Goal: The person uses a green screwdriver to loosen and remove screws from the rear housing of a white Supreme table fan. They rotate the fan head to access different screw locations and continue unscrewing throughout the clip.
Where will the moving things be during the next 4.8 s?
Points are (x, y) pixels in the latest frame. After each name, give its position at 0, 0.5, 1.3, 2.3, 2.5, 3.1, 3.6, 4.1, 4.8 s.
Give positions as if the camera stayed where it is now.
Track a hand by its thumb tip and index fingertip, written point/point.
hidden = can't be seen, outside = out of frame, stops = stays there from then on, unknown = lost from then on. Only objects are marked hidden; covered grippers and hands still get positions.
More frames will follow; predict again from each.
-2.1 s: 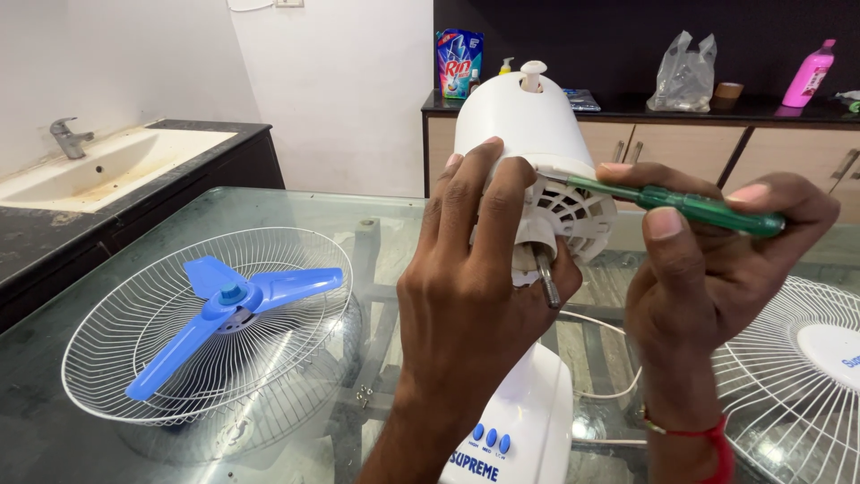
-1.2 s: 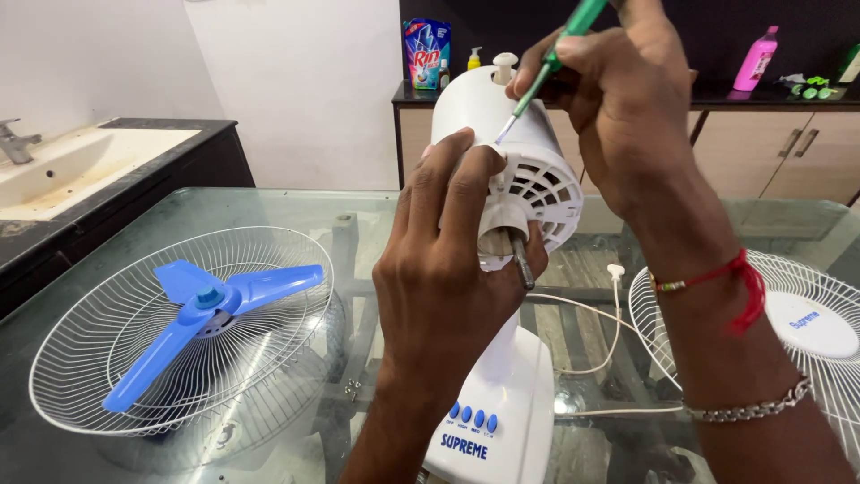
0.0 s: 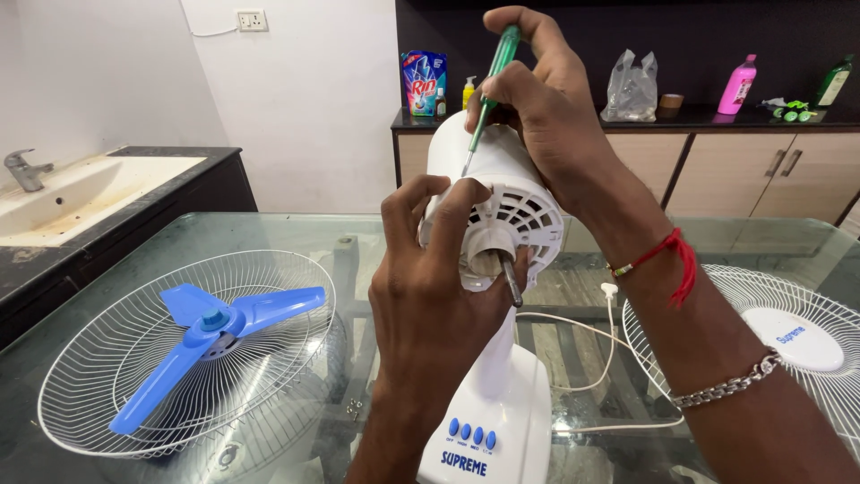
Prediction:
green screwdriver: (489, 97) (495, 95) (478, 116) (484, 123) (484, 129) (504, 111) (487, 117) (498, 108) (494, 98)
right hand: (497, 91)/(494, 28) (501, 76)/(483, 20) (457, 87)/(455, 82) (463, 92)/(466, 95) (457, 100)/(459, 101) (483, 64)/(484, 54) (457, 84)/(452, 80) (472, 68)/(468, 60) (465, 52)/(464, 38)

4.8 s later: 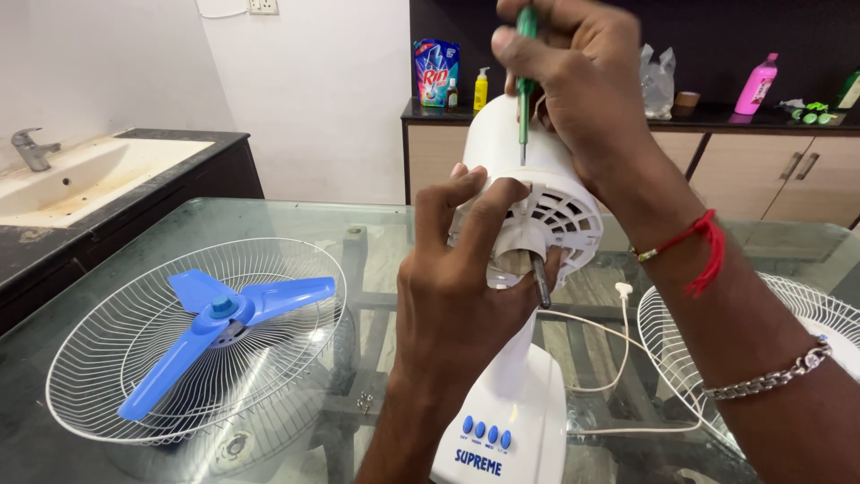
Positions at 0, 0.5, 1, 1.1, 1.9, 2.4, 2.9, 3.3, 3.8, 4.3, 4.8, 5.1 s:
green screwdriver: (525, 85) (541, 75) (549, 66) (560, 64) (657, 160) (651, 232) (646, 247) (679, 257) (665, 282) (647, 277) (584, 281) (538, 292)
white table fan motor head: (529, 183) (529, 179) (532, 179) (528, 178) (526, 188) (502, 190) (490, 192) (487, 194) (476, 199) stops
left hand: (556, 254)/(520, 186) (555, 253)/(520, 186) (564, 251)/(525, 183) (565, 252)/(525, 182) (537, 302)/(494, 162) (521, 253)/(478, 198) (514, 256)/(471, 220) (510, 255)/(467, 223) (501, 250)/(467, 212) (507, 261)/(459, 218) (556, 299)/(533, 285) (558, 291)/(545, 268)
right hand: (498, 35)/(497, 20) (530, 12)/(540, 48) (535, 47)/(556, 24) (554, 59)/(577, 25) (729, 136)/(703, 140) (690, 209)/(702, 200) (694, 246)/(685, 243) (716, 265)/(720, 272) (681, 297)/(718, 294) (636, 286)/(678, 281) (587, 302)/(616, 303) (548, 331)/(575, 321)

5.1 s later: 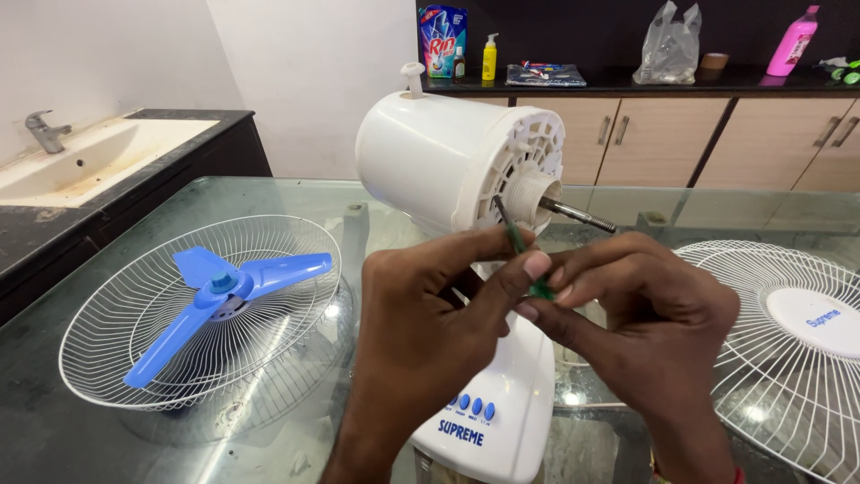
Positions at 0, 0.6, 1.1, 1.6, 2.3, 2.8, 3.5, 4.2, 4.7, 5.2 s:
green screwdriver: (527, 262) (423, 313) (438, 290) (503, 322) (552, 306) (555, 301) (542, 316) (526, 306) (552, 293) (554, 284)
left hand: (544, 260)/(533, 236) (443, 327)/(451, 316) (459, 297)/(464, 286) (502, 332)/(501, 320) (495, 284)/(474, 267) (502, 285)/(481, 268) (503, 282)/(483, 266) stops
right hand: (538, 304)/(566, 292) (556, 245)/(578, 223) (520, 263)/(595, 185) (515, 341)/(509, 308) (553, 326)/(550, 294) (552, 318)/(545, 293) (530, 314)/(534, 302) (515, 306)/(515, 292) (528, 302)/(525, 280) (535, 290)/(535, 279)

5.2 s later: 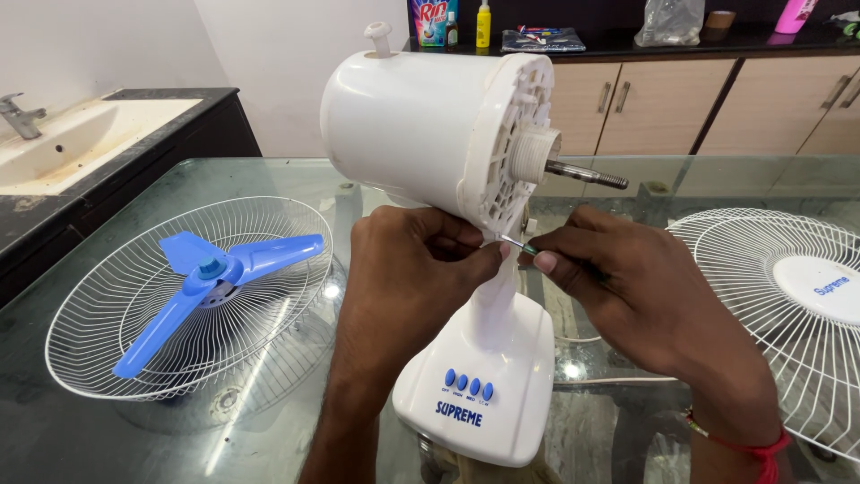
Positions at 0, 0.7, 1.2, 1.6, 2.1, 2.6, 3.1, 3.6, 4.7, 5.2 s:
green screwdriver: (554, 258) (557, 257) (554, 254) (552, 257) (549, 263) (550, 256) (535, 260) (531, 258) (539, 261) (553, 267)
white table fan motor head: (439, 134) (438, 137) (444, 132) (458, 138) (455, 135) (455, 134) (454, 132) (452, 136) (462, 129) (465, 132)
left hand: (499, 252)/(478, 241) (502, 251)/(481, 239) (506, 237)/(341, 147) (500, 266)/(385, 76) (504, 261)/(380, 76) (503, 258)/(378, 75) (499, 258)/(374, 70) (493, 269)/(367, 74) (501, 248)/(377, 87) (496, 263)/(382, 89)
right hand: (533, 264)/(534, 253) (529, 261)/(533, 248) (533, 256)/(533, 242) (543, 261)/(531, 242) (531, 270)/(521, 259) (528, 260)/(513, 246) (512, 258)/(499, 258) (508, 258)/(493, 261) (540, 268)/(510, 235) (534, 274)/(510, 241)

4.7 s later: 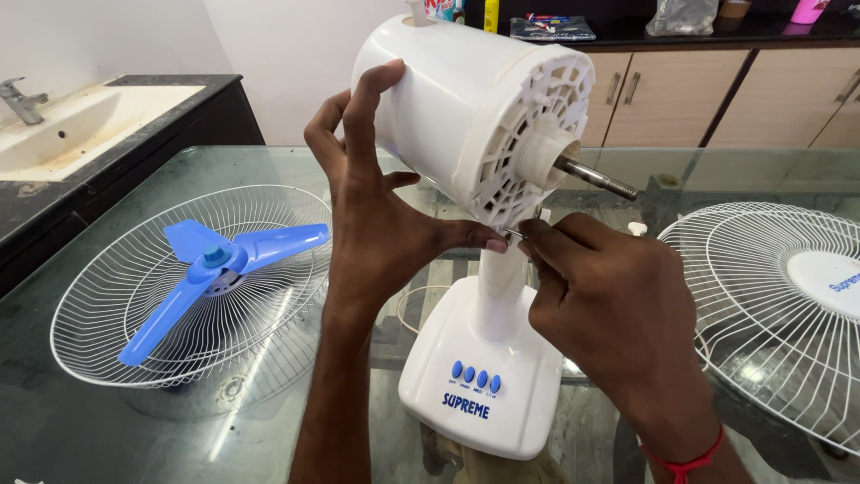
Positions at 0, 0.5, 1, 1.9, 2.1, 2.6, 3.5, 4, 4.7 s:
green screwdriver: (551, 253) (565, 260) (563, 265) (563, 258) (559, 259) (551, 256) stops
left hand: (512, 239)/(388, 69) (506, 255)/(393, 71) (508, 252)/(390, 72) (508, 247)/(387, 79) (510, 248)/(386, 80) (507, 249)/(386, 69) (493, 246)/(392, 66) (499, 244)/(385, 76) (503, 242)/(384, 83)
right hand: (551, 260)/(521, 226) (545, 266)/(522, 232) (544, 272)/(524, 239) (540, 264)/(529, 234) (533, 258)/(533, 252) (528, 254)/(534, 269) (521, 253)/(526, 268) (529, 254)/(524, 260) (535, 267)/(531, 247)

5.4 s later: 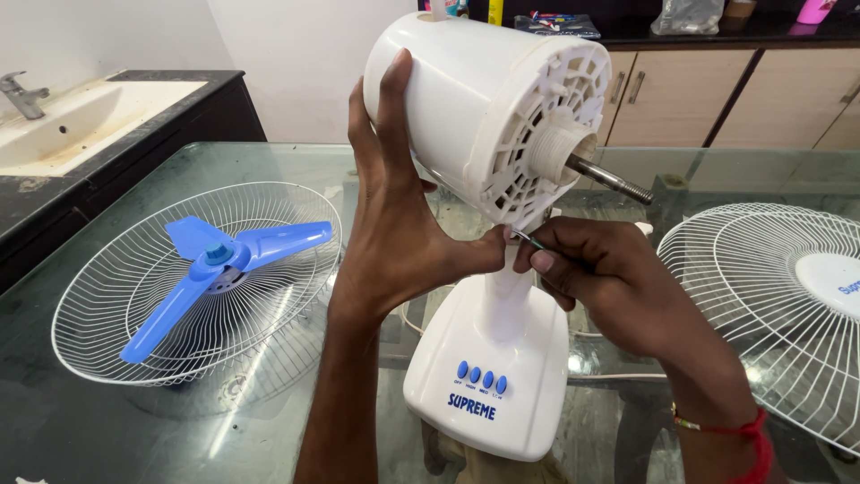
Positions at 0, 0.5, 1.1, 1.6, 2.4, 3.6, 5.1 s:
green screwdriver: (551, 251) (548, 251) (542, 254) (544, 251) (574, 252) (571, 249) (540, 248)
left hand: (507, 238)/(387, 72) (527, 254)/(386, 62) (528, 254)/(393, 63) (494, 241)/(403, 48) (503, 242)/(373, 79) (513, 230)/(368, 67) (520, 248)/(391, 78)
right hand: (535, 259)/(525, 277) (526, 257)/(522, 275) (520, 260)/(515, 275) (527, 260)/(512, 265) (551, 255)/(553, 239) (540, 251)/(536, 235) (526, 259)/(511, 264)

